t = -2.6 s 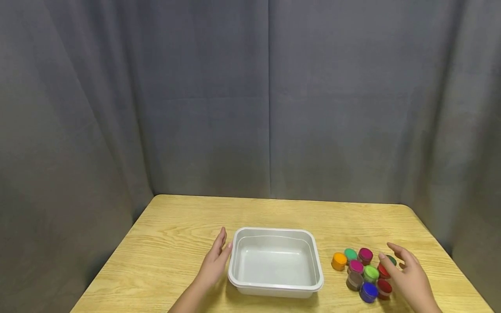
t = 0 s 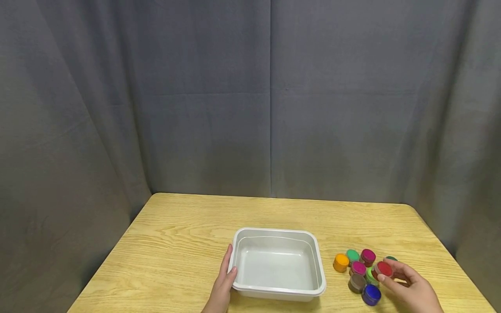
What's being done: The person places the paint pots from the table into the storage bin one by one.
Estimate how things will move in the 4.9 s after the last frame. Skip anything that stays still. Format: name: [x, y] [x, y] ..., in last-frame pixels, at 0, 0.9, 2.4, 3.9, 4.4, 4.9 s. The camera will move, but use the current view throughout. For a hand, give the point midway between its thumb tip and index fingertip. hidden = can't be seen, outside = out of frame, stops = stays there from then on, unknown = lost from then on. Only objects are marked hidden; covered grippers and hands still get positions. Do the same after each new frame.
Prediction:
dark red paint pot: [383, 271] [309, 242] [253, 251] [250, 254] stops
right hand: [373, 259] [304, 234] [251, 245] [270, 236] [299, 233] [324, 241]

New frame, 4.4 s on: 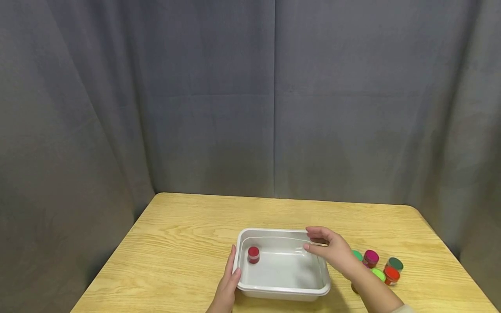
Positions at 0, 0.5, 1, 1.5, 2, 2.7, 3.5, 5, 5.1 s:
blue paint pot: [374, 296] [374, 296] [374, 296] [374, 296] [374, 296] [375, 295] [376, 293] [341, 253] [338, 252]
right hand: [302, 233] [327, 241] [347, 251] [360, 264] [364, 273] [363, 279] [364, 279] [333, 243] [330, 241]

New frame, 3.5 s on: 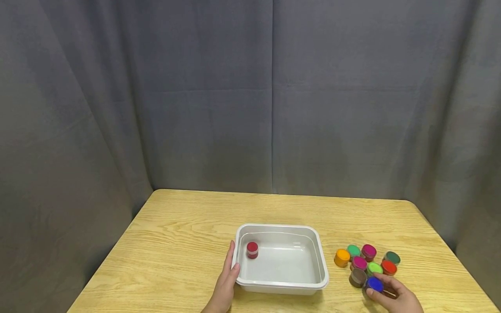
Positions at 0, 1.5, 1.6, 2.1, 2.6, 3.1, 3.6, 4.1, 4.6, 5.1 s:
blue paint pot: [373, 287] [339, 248] [336, 247] [312, 238] [293, 235] [276, 239] [268, 243] [266, 247] stops
right hand: [361, 273] [331, 238] [328, 236] [306, 229] [287, 228] [272, 233] [265, 238] [263, 242] [262, 243] [268, 238]

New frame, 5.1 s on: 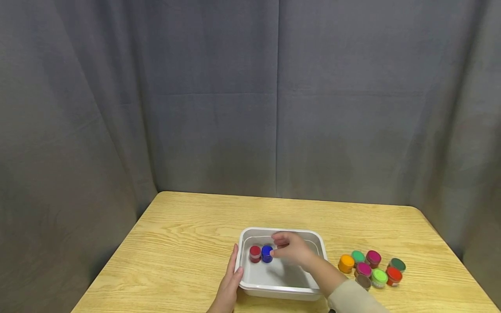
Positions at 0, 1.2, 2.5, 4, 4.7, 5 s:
right hand: [271, 241] [319, 233] [389, 248] stops

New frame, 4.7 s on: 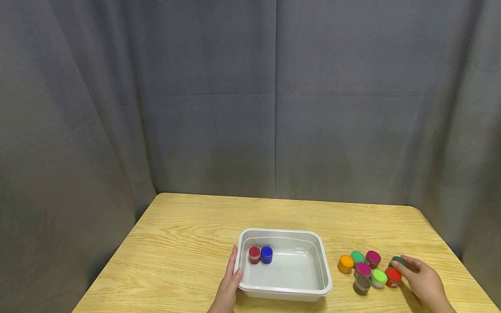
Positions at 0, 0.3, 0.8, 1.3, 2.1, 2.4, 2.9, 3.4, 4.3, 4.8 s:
dark green paint pot: [397, 263] [398, 263] [399, 263] [396, 250] [344, 236] [323, 237] [294, 241] [282, 247] [279, 253] [280, 253]
right hand: [390, 252] [389, 251] [390, 252] [388, 238] [337, 227] [316, 228] [289, 233] [278, 240] [276, 247] [277, 247]

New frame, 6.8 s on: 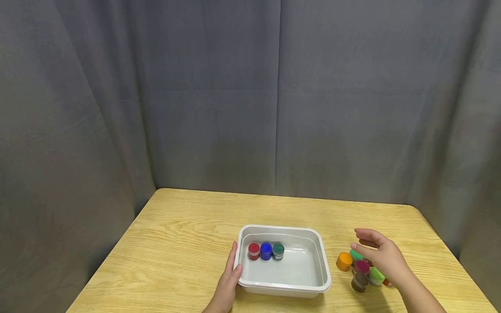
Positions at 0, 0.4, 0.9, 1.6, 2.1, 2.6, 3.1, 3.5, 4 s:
bright red paint pot: [387, 282] [387, 282] [387, 282] [387, 282] [391, 276] [395, 264] [380, 250] [356, 239] [322, 236]
right hand: [347, 233] [365, 241] [377, 253] [378, 263] [378, 265] [383, 254] [371, 240] [348, 231] [316, 227]

